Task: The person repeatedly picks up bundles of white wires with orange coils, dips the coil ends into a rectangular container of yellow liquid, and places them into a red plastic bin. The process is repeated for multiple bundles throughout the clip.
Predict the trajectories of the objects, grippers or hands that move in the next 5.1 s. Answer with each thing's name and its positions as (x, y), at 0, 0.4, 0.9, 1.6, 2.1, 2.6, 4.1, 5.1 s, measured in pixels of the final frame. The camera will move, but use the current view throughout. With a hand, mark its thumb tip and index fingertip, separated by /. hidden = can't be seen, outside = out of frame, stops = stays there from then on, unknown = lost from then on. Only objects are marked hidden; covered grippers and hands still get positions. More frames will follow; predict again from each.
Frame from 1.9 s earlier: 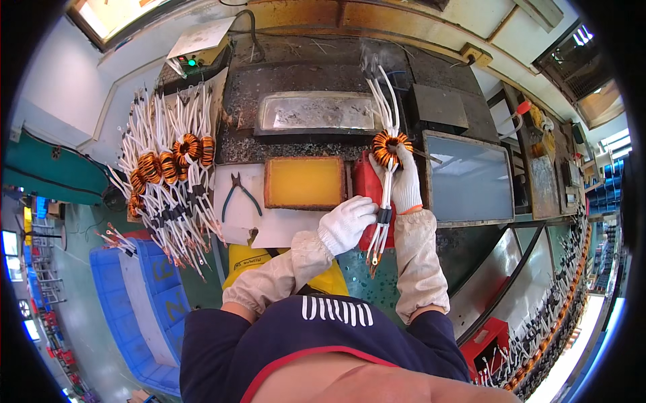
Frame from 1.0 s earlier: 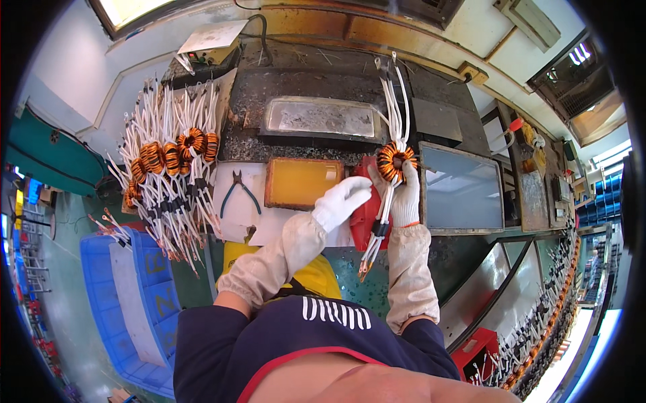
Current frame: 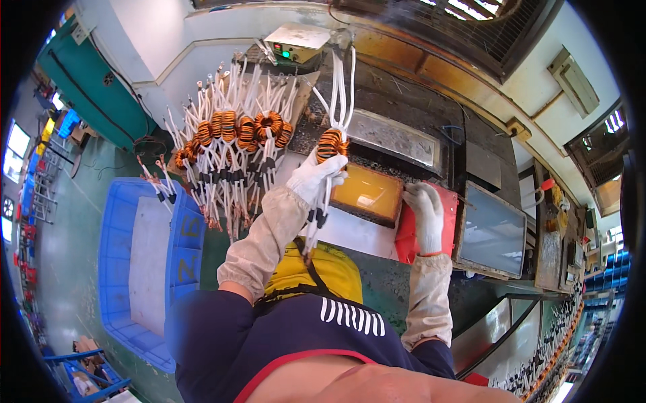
orange toroidal coil with white leads: (331, 147) (303, 150) (299, 156) (300, 161) (301, 164) (303, 165) (297, 158) (300, 158)
left hand: (340, 159)/(339, 150) (314, 163)/(305, 156) (310, 170)/(298, 158) (309, 170)/(296, 159) (310, 172)/(298, 161) (310, 172)/(299, 162) (308, 168)/(292, 156) (309, 167)/(295, 159)
right hand: (422, 193)/(418, 185) (422, 201)/(421, 197) (422, 203)/(421, 199) (426, 203)/(425, 199) (326, 138)/(310, 119) (308, 113)/(296, 95) (438, 211)/(439, 204) (439, 210)/(440, 203)

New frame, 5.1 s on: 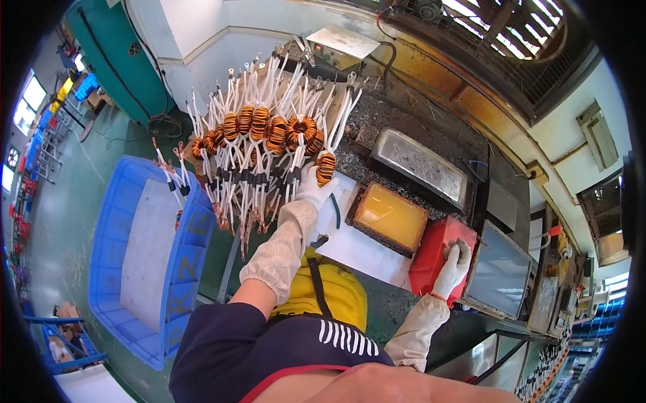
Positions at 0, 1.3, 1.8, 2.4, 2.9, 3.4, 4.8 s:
orange toroidal coil with white leads: (325, 168) (267, 119) (243, 118) (246, 123) stops
T-shaped metal scraper: (480, 242) (480, 242) (480, 242) (480, 242) (480, 242) hidden (413, 85)
left hand: (335, 181)/(321, 169) (279, 133)/(272, 118) (254, 128)/(247, 121) (258, 138)/(235, 120) (196, 160)/(197, 157) (181, 208)/(181, 208) (196, 215)/(188, 214)
right hand: (457, 247)/(459, 240) (455, 246)/(455, 239) (454, 246)/(455, 239) (455, 246)/(456, 239) (455, 246)/(456, 239) (451, 244)/(453, 238) (450, 99)/(445, 88)

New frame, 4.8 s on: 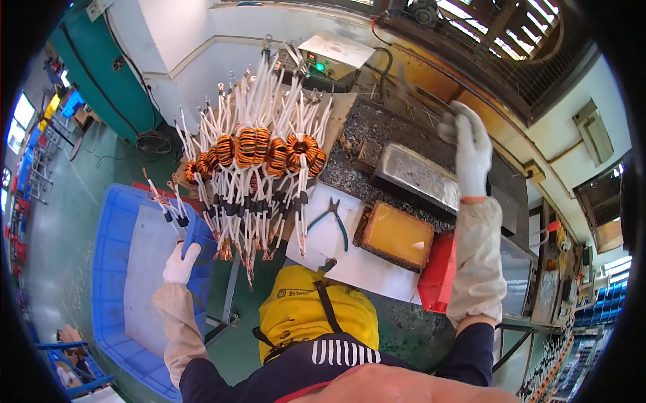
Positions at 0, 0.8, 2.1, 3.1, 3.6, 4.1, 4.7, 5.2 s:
T-shaped metal scraper: (420, 100) (298, 49) (440, 118) (413, 150) (412, 149) (414, 150) (443, 169) (468, 184)
right hand: (462, 118)/(456, 106) (321, 53)/(320, 48) (473, 110)/(464, 106) (433, 141)/(427, 142) (432, 137)/(427, 139) (432, 139)/(431, 141) (466, 160)/(465, 163) (490, 175)/(488, 177)

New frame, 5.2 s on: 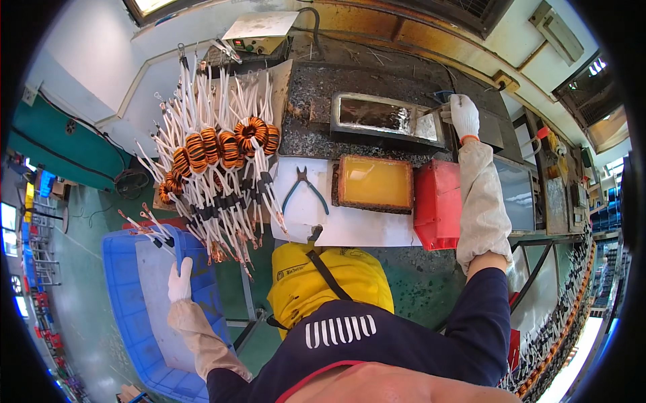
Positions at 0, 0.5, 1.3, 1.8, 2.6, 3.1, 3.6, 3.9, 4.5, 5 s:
T-shaped metal scraper: (433, 110) (431, 105) (429, 112) (430, 126) (368, 98) (380, 112) (420, 121) (436, 127) (452, 130) (449, 128)
right hand: (453, 93)/(452, 96) (451, 102)/(446, 99) (447, 113)/(443, 110) (452, 129)/(449, 124) (394, 101)/(389, 97) (405, 107)/(401, 105) (443, 121)/(439, 119) (457, 128)/(454, 125) (471, 133)/(467, 129) (468, 134)/(465, 129)

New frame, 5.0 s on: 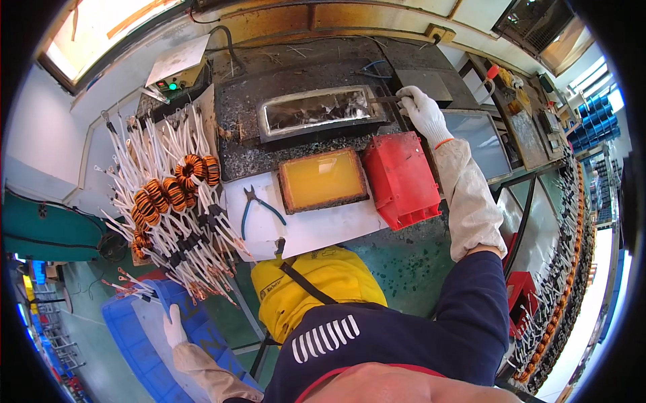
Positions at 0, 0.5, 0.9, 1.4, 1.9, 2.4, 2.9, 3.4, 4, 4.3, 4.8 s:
T-shaped metal scraper: (384, 100) (375, 109) (383, 104) (374, 102) (373, 99) (394, 94) (396, 95) (396, 91) (422, 110) (422, 120) (418, 126)
right hand: (406, 99)/(402, 95) (400, 124)/(392, 115) (403, 117)/(396, 108) (395, 115)/(390, 107) (398, 115)/(390, 106) (414, 97)/(410, 93) (417, 95)/(414, 92) (420, 90)/(416, 87) (431, 108)/(428, 105) (439, 116)/(446, 110) (423, 147)/(420, 140)

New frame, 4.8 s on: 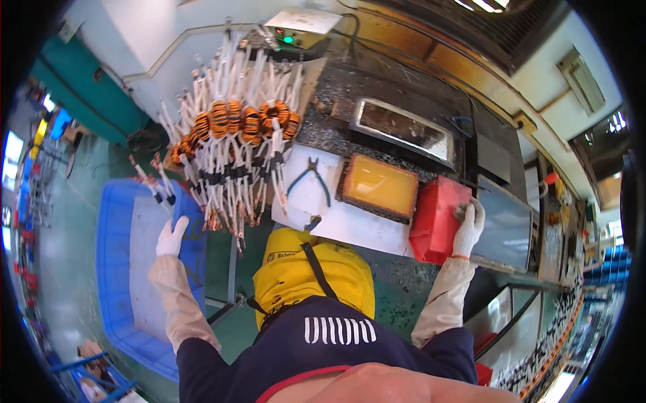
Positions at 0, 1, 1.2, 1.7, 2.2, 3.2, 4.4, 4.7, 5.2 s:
orange toroidal coil with white leads: (159, 199) (159, 199) (159, 199) (174, 232) (173, 230) (125, 252) (347, 284) (334, 296) (340, 300)
left hand: (184, 219)/(176, 220) (166, 240)/(168, 245) (181, 244)/(180, 250) (181, 242)/(179, 247) (180, 240)/(179, 244) (116, 256)/(122, 259) (328, 270)/(331, 263) (284, 232)/(303, 230) (296, 234)/(310, 247)
right hand: (472, 206)/(471, 200) (469, 198)/(469, 192) (470, 199)/(469, 193) (471, 200)/(471, 194) (471, 201)/(471, 194) (470, 194)/(469, 187) (342, 280)/(347, 261) (350, 300)/(340, 272) (347, 308)/(345, 286)

